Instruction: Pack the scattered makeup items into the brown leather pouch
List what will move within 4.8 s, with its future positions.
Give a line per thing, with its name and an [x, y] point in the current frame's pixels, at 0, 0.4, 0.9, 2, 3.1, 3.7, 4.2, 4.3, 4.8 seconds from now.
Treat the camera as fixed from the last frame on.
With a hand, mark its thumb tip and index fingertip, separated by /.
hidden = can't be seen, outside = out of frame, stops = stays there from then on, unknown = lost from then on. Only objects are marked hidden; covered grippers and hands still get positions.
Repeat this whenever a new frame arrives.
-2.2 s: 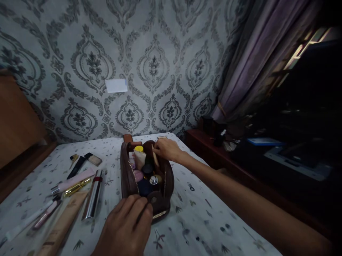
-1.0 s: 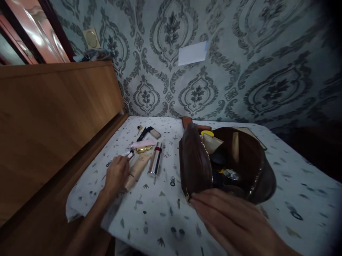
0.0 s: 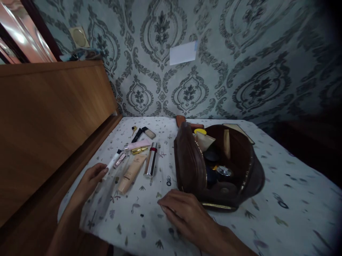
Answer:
small white tube with black cap: [113, 162] [162, 197] [255, 229] [213, 137] hidden [235, 159] stops
left hand: [109, 167]/[108, 171] [152, 198]/[155, 201] unknown
right hand: [164, 206]/[159, 212] [177, 188]/[166, 172] [264, 219]/[234, 191] [220, 128]/[214, 124] [242, 139]/[233, 139] [238, 151]/[233, 150] [252, 143]/[247, 132] [250, 145]/[246, 133] [251, 149]/[241, 136]

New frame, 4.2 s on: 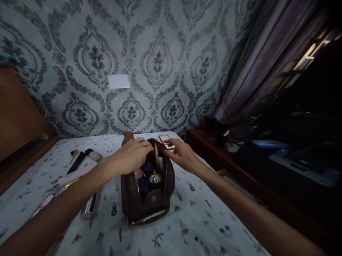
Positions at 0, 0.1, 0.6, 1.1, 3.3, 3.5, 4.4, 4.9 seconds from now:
large beige cosmetic tube: [61, 218] [61, 218] [61, 218] [61, 218] [61, 218] [61, 215] [75, 220] [86, 224]
left hand: [144, 157]/[153, 155] [145, 154]/[156, 153] [153, 151]/[158, 152] [148, 154]/[159, 155] [73, 234]/[91, 227] [54, 229]/[56, 218] unknown
right hand: [165, 150]/[163, 142] [164, 152]/[163, 143] [165, 155]/[160, 146] [166, 153]/[160, 145] [93, 236]/[79, 240] [87, 224]/[80, 222] [80, 234]/[80, 221] [87, 215]/[84, 214]

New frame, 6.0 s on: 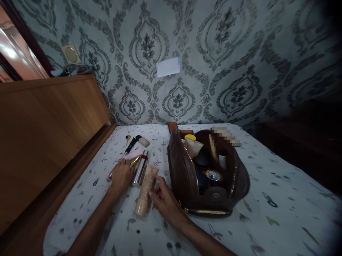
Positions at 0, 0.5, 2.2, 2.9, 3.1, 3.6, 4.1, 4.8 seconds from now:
large beige cosmetic tube: [146, 191] [147, 188] [137, 184] [146, 182] [148, 180] [152, 179] [185, 190] outside
left hand: [131, 166]/[130, 164] [143, 188]/[141, 188] unknown
right hand: [150, 191]/[151, 177] [151, 190]/[151, 178] [154, 196]/[149, 203] [157, 182]/[141, 191] [157, 180]/[143, 190] [163, 181]/[147, 186] [198, 214]/[180, 194] outside

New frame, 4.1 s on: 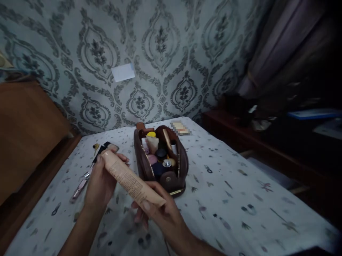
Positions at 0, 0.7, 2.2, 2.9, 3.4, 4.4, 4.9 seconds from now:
large beige cosmetic tube: [132, 183] [215, 176] [168, 141] [157, 147] [161, 137] [152, 150] [154, 141]
left hand: [102, 153]/[115, 151] [152, 174]/[160, 161] [149, 174]/[157, 167] stops
right hand: [143, 199]/[136, 187] [249, 181]/[232, 186] [171, 134]/[175, 139] [158, 140]/[163, 144] [164, 127]/[165, 132] [151, 149]/[155, 152] [152, 128]/[151, 128]

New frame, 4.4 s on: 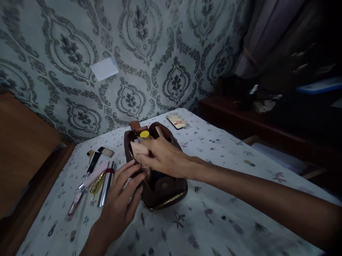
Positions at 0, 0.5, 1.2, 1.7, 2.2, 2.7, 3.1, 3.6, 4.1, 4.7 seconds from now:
large beige cosmetic tube: [141, 156] [142, 145] [141, 121] [137, 129] [139, 131] [134, 134] [137, 133] [142, 133] [148, 137] [141, 142]
right hand: [139, 154]/[144, 157] [136, 130]/[136, 130] [144, 104]/[150, 107] [137, 114]/[142, 116] [139, 120]/[141, 122] [136, 125]/[138, 126] [140, 124]/[145, 127] [145, 121]/[153, 124] [148, 122]/[160, 125] [139, 131]/[141, 132]

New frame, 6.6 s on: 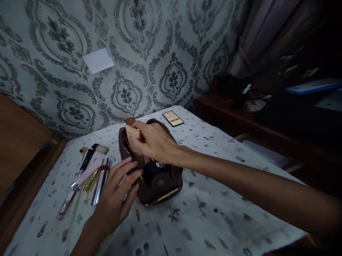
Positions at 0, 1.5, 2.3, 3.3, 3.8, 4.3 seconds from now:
large beige cosmetic tube: [135, 144] [132, 146] [133, 157] [133, 159] stops
left hand: [134, 182]/[143, 173] [132, 179]/[142, 170] [135, 153]/[135, 144] stops
right hand: [135, 137]/[132, 134] [132, 150]/[134, 151] [147, 142]/[143, 148] [140, 158]/[138, 159] unknown

